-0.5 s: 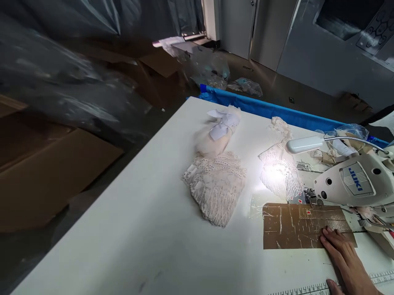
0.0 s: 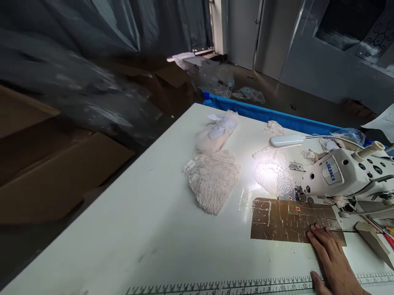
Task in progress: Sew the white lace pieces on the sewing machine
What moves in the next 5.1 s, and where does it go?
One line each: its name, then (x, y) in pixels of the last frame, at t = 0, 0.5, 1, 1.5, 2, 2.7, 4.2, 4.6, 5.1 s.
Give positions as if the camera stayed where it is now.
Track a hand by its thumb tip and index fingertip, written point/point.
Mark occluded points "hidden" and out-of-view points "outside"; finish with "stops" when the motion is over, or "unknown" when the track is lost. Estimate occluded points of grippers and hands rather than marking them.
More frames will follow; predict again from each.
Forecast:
white lace piece: (212, 179) (212, 179) (223, 170) (224, 175) (293, 243) (314, 280) (286, 225) (292, 233) (285, 211)
right hand: (312, 269)/(308, 233) (307, 207)/(305, 204) (310, 210)/(306, 204) (310, 215)/(303, 210) (309, 211)/(302, 207) (323, 286)/(308, 270) (309, 213)/(301, 206) (306, 225)/(306, 230) (303, 216)/(306, 218)

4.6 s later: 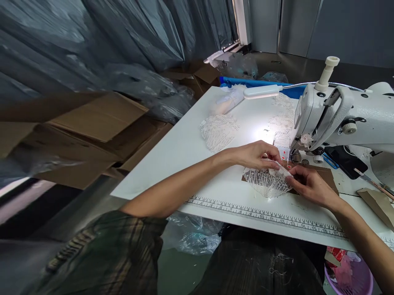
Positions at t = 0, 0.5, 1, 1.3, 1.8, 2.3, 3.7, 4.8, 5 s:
white lace piece: (268, 179) (274, 169) (280, 163) (279, 163) (281, 163) (280, 162) (280, 164) (281, 167) (281, 167)
left hand: (281, 168)/(280, 169) (286, 155)/(281, 151) (279, 171)/(279, 175) (279, 168)/(281, 171) (281, 171)/(283, 173) (283, 175)/(285, 177) (285, 176)/(282, 176) (283, 175)/(285, 167) (284, 175)/(285, 167)
right hand: (285, 177)/(289, 184) (289, 173)/(296, 178) (297, 169)/(289, 163) (296, 182)/(284, 180) (299, 180)/(290, 183) (300, 175)/(287, 171) (303, 169)/(294, 164) (296, 180)/(284, 177) (296, 180)/(284, 176)

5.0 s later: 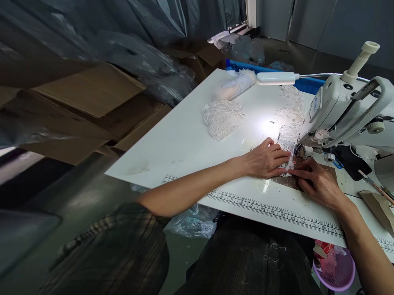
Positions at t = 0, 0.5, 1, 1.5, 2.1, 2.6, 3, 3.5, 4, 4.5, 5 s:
white lace piece: (285, 162) (286, 156) (286, 155) (286, 153) (287, 147) (286, 146) (286, 142) (288, 140) (285, 137) (284, 139) (284, 132)
left hand: (287, 170)/(289, 162) (291, 163)/(287, 159) (288, 158)/(293, 156) (288, 158)/(294, 157) (290, 161)/(289, 162) (289, 159)/(291, 158) (292, 157)/(291, 153) (291, 156)/(289, 153) (294, 151)/(292, 155) (289, 158)/(288, 161) (294, 156)/(296, 152)
right hand: (299, 177)/(286, 171) (299, 176)/(288, 169) (298, 173)/(288, 166) (298, 173)/(288, 166) (299, 172)/(289, 166) (297, 172)/(289, 161) (298, 170)/(292, 157) (306, 165)/(303, 158) (300, 168)/(294, 160) (326, 157)/(323, 150) (325, 158)/(326, 168)

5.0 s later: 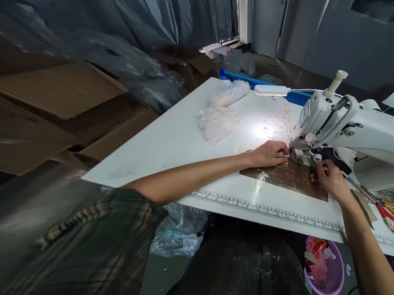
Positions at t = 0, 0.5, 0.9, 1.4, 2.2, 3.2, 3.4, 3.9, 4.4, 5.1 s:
blue thread snips: (323, 168) (290, 157) (285, 154) (284, 152) (315, 167) (326, 172) stops
left hand: (285, 159)/(287, 155) (285, 156)/(287, 147) (283, 154)/(288, 144) (281, 155)/(288, 143) (283, 151)/(284, 153) (282, 159)/(280, 163) stops
right hand: (312, 161)/(314, 169) (291, 160)/(294, 165) (286, 155)/(291, 159) (285, 153)/(291, 156) (308, 164)/(305, 165) (289, 172)/(282, 165) (297, 168)/(289, 165) (300, 165)/(292, 162) (292, 171)/(282, 165) (296, 167)/(287, 160)

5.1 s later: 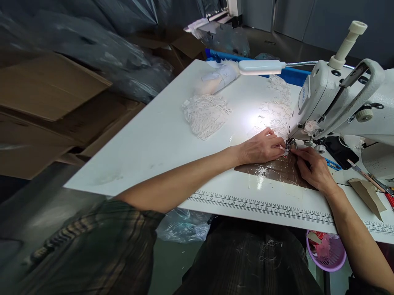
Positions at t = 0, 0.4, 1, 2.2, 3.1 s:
left hand: (283, 151)/(279, 153) (282, 151)/(279, 154) (279, 156)/(280, 157) (279, 159)/(282, 150) (280, 145)/(281, 137)
right hand: (297, 158)/(288, 151) (295, 160)/(285, 152) (292, 163)/(283, 153) (305, 144)/(300, 153) (300, 155)/(299, 153)

